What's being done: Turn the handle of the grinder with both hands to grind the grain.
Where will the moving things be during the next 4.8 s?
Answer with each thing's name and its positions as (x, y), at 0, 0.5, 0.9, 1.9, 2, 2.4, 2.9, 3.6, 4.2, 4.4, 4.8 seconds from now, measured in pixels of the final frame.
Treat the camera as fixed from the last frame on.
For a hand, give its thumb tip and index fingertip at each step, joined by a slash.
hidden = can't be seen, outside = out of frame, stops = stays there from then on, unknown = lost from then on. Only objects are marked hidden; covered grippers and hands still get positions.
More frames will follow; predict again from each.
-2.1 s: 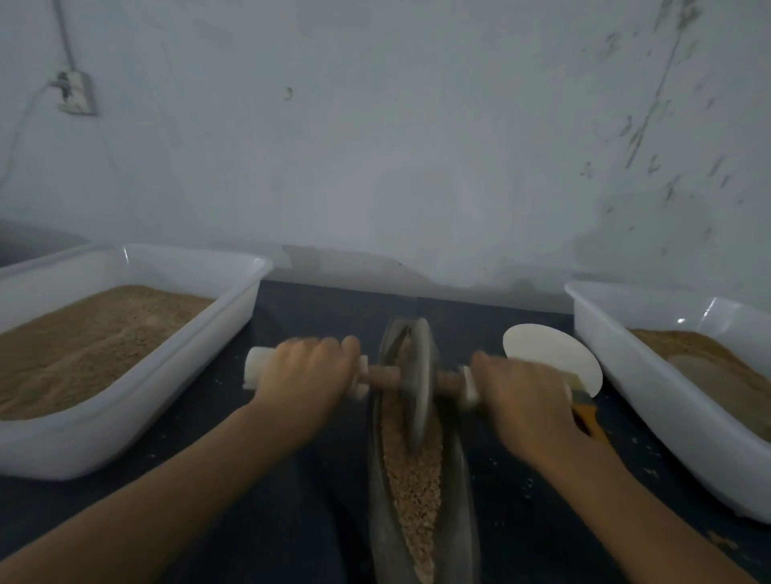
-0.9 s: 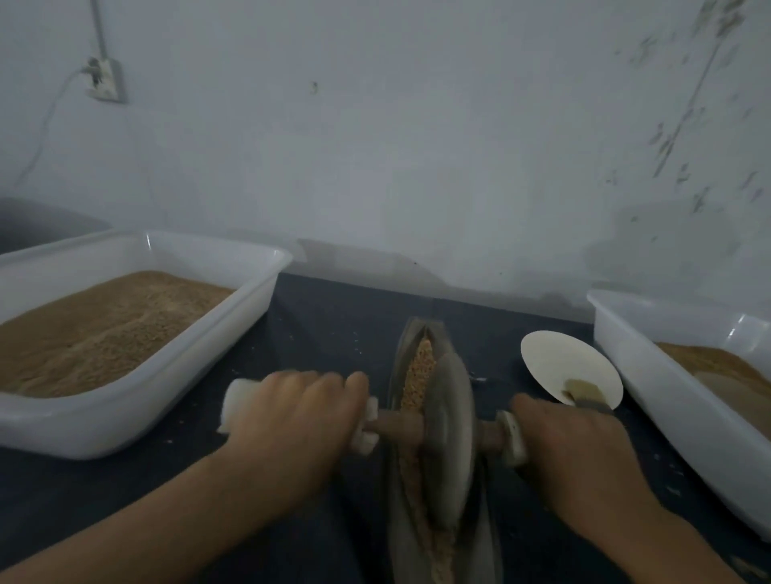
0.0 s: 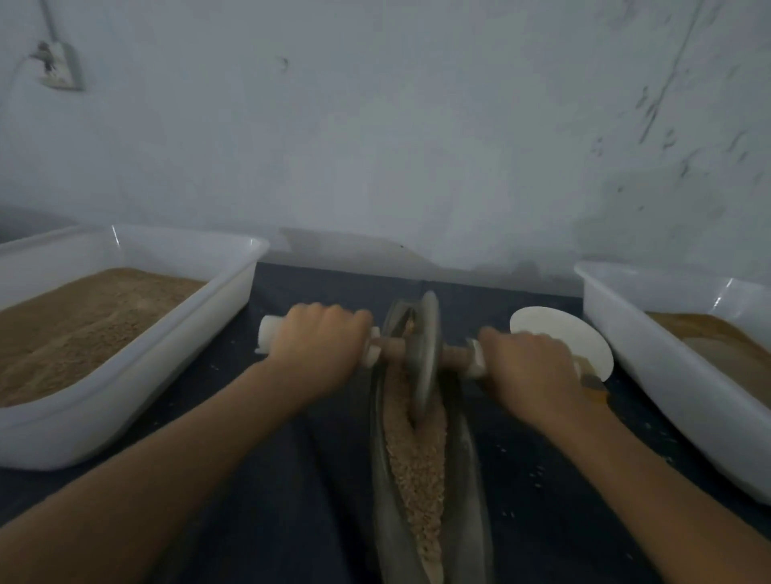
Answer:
metal grinding wheel with wooden axle handles: (424, 354) (429, 441) (417, 331) (426, 400) (432, 442) (413, 338) (424, 437) (434, 450) (434, 389) (426, 452) (408, 339)
left hand: (356, 343)/(356, 329) (322, 472)/(321, 437) (355, 330)/(353, 318) (342, 405)/(347, 379) (314, 467)/(328, 431) (359, 342)/(351, 331) (338, 438)/(327, 423) (345, 453)/(345, 422) (361, 372)/(367, 360) (339, 454)/(336, 435) (356, 344)/(352, 333)
right hand: (479, 362)/(491, 350) (544, 483)/(542, 448) (472, 334)/(476, 319) (497, 433)/(502, 405) (546, 491)/(547, 462) (481, 344)/(483, 330) (536, 502)/(529, 451) (536, 517)/(531, 462) (482, 416)/(497, 395) (544, 504)/(535, 460) (468, 337)/(466, 322)

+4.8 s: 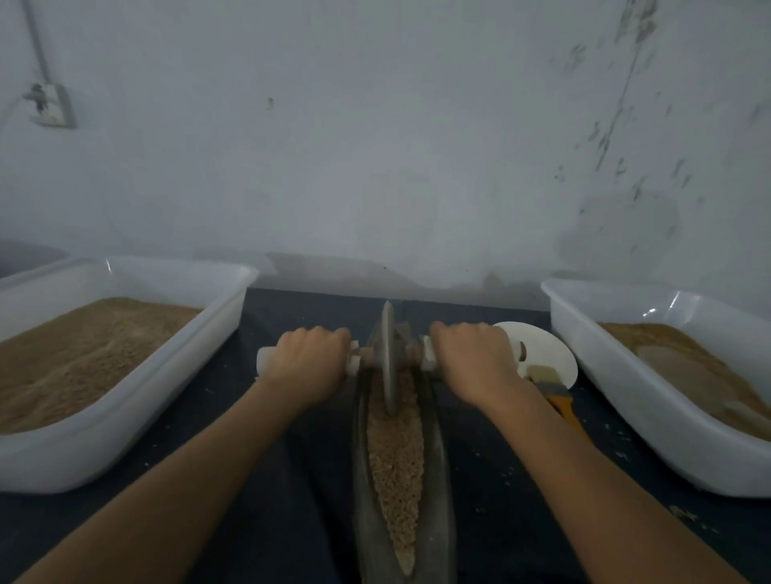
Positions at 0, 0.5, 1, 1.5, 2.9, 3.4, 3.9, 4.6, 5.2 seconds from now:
metal grinding wheel with wooden axle handles: (389, 356) (399, 432) (406, 427) (393, 359) (393, 385) (405, 459) (409, 360) (388, 346) (403, 404)
left hand: (342, 363)/(338, 352) (333, 437)/(326, 419) (340, 436)/(342, 409) (344, 360)/(340, 350) (339, 384)/(339, 370) (347, 468)/(336, 445) (348, 343)/(353, 331) (341, 353)/(334, 341) (329, 402)/(331, 384)
right hand: (443, 352)/(442, 339) (468, 448)/(461, 418) (463, 445)/(463, 420) (444, 357)/(444, 343) (456, 399)/(453, 382) (472, 461)/(466, 437) (443, 377)/(455, 362) (453, 345)/(449, 330) (465, 427)/(476, 409)

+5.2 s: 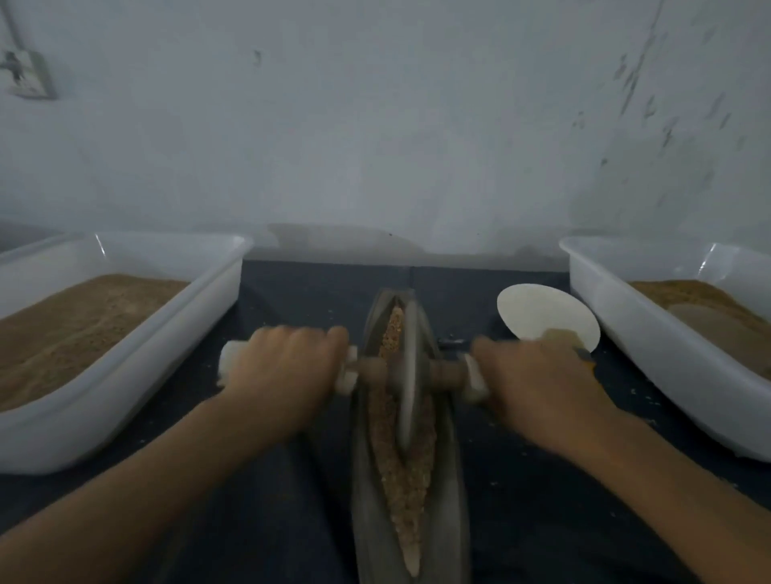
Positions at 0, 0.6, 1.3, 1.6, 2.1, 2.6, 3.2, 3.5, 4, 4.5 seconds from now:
metal grinding wheel with wooden axle handles: (410, 373) (420, 433) (425, 422) (406, 386) (418, 426) (390, 318) (410, 353) (407, 334) (404, 372) (414, 392)
left hand: (330, 374)/(330, 354) (262, 460)/(269, 438) (283, 425)/(285, 410) (303, 402)/(295, 390) (281, 451)/(272, 430) (332, 328)/(319, 319) (325, 345)/(318, 335) (331, 329)/(328, 315) (319, 373)/(310, 358) (302, 423)/(301, 391)
right hand: (477, 396)/(489, 377) (549, 472)/(552, 444) (517, 450)/(539, 429) (505, 401)/(512, 380) (539, 450)/(542, 420) (471, 315)/(466, 304) (474, 360)/(485, 347) (471, 341)/(480, 325) (499, 393)/(497, 366) (494, 421)/(508, 391)

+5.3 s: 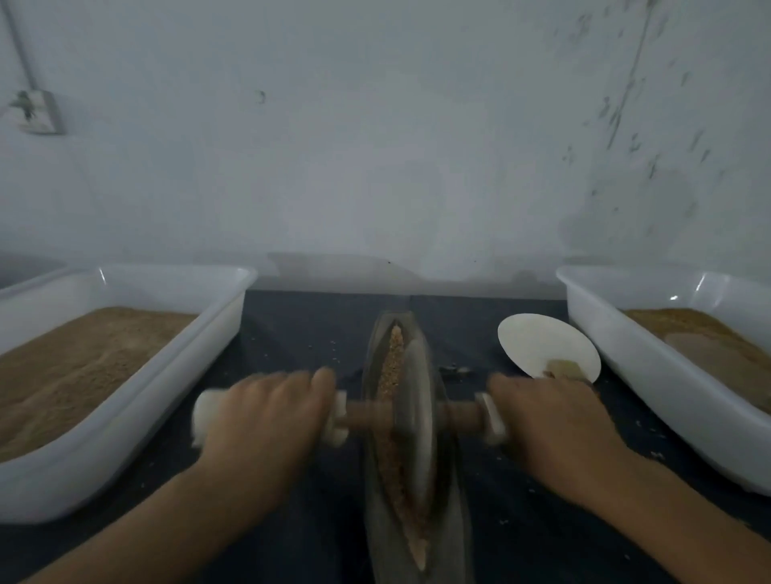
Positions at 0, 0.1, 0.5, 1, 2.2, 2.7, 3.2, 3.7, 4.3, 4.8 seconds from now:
metal grinding wheel with wooden axle handles: (417, 418) (420, 458) (397, 341) (433, 461) (406, 341) (413, 425) (404, 433) (402, 348) (403, 406) (418, 457)
left hand: (319, 457)/(322, 416) (310, 513)/(299, 461) (333, 347)/(328, 336) (304, 513)/(308, 467) (343, 338)/(340, 327) (307, 452)/(317, 420) (315, 454)/(318, 422) (340, 350)/(336, 337) (326, 413)/(319, 395) (315, 452)/(312, 433)
right hand: (502, 443)/(505, 417) (539, 498)/(543, 455) (467, 339)/(464, 324) (488, 466)/(510, 448) (465, 345)/(469, 332) (513, 458)/(513, 431) (514, 463)/(507, 428) (463, 352)/(469, 343) (485, 411)/(492, 397) (507, 487)/(513, 455)

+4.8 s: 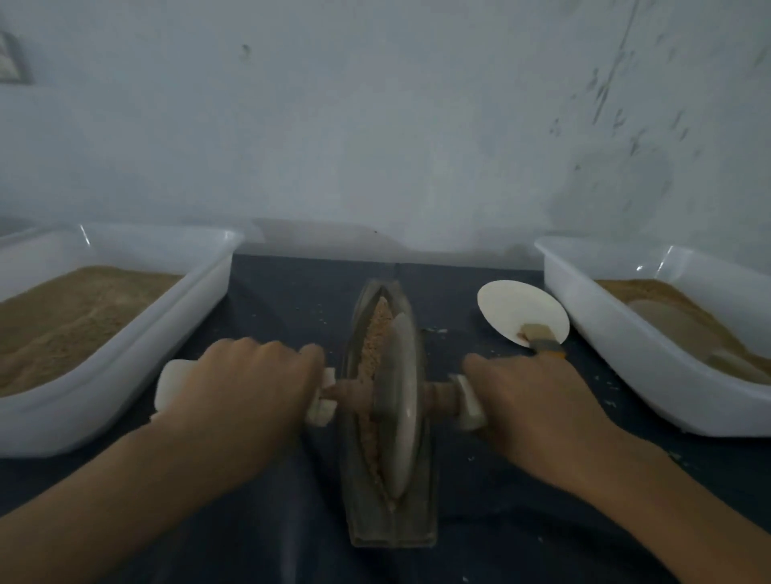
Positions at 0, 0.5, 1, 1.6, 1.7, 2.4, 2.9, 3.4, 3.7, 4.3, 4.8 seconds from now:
metal grinding wheel with wooden axle handles: (399, 399) (384, 311) (387, 374) (386, 406) (392, 411) (396, 406) (394, 312) (394, 373) (382, 311) (391, 333) (403, 413)
left hand: (304, 396)/(302, 377) (329, 313)/(326, 303) (316, 374)/(310, 358) (297, 419)/(293, 396) (298, 425)/(292, 400) (281, 464)/(296, 401) (333, 304)/(334, 292) (316, 370)/(314, 350) (328, 319)/(322, 304) (321, 326)/(317, 316) (267, 450)/(277, 412)
right hand: (476, 425)/(483, 395) (445, 314)/(442, 302) (462, 379)/(460, 363) (497, 440)/(480, 400) (475, 429)/(472, 400) (497, 433)/(486, 402) (435, 323)/(444, 306) (464, 395)/(468, 376) (448, 315)/(446, 302) (444, 332)/(453, 324) (506, 456)/(498, 416)

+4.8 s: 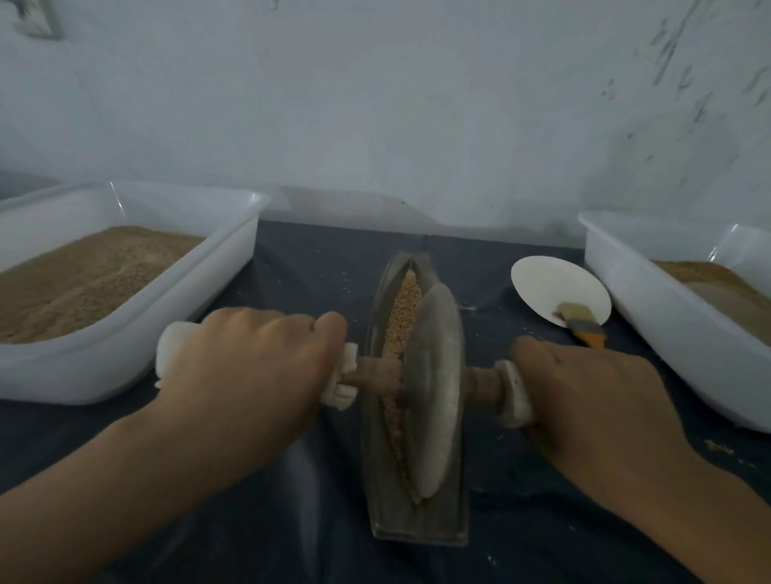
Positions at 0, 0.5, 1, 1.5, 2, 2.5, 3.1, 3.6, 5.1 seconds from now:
metal grinding wheel with wooden axle handles: (434, 384) (420, 309) (408, 307) (440, 378) (412, 278) (409, 365) (421, 363) (417, 280) (404, 271)
left hand: (292, 412)/(303, 374) (346, 299)/(346, 287) (345, 312)/(337, 296) (316, 375)/(326, 354) (353, 279)/(350, 265) (312, 404)/(317, 361) (312, 395)/(320, 355) (352, 279)/(350, 265) (357, 284)/(343, 272)
right hand: (540, 436)/(539, 393) (482, 320)/(490, 305) (506, 318)/(496, 302) (506, 422)/(522, 379) (477, 284)/(480, 267) (522, 395)/(513, 361) (524, 401)/(521, 371) (475, 288)/(480, 269) (487, 289)/(481, 270)

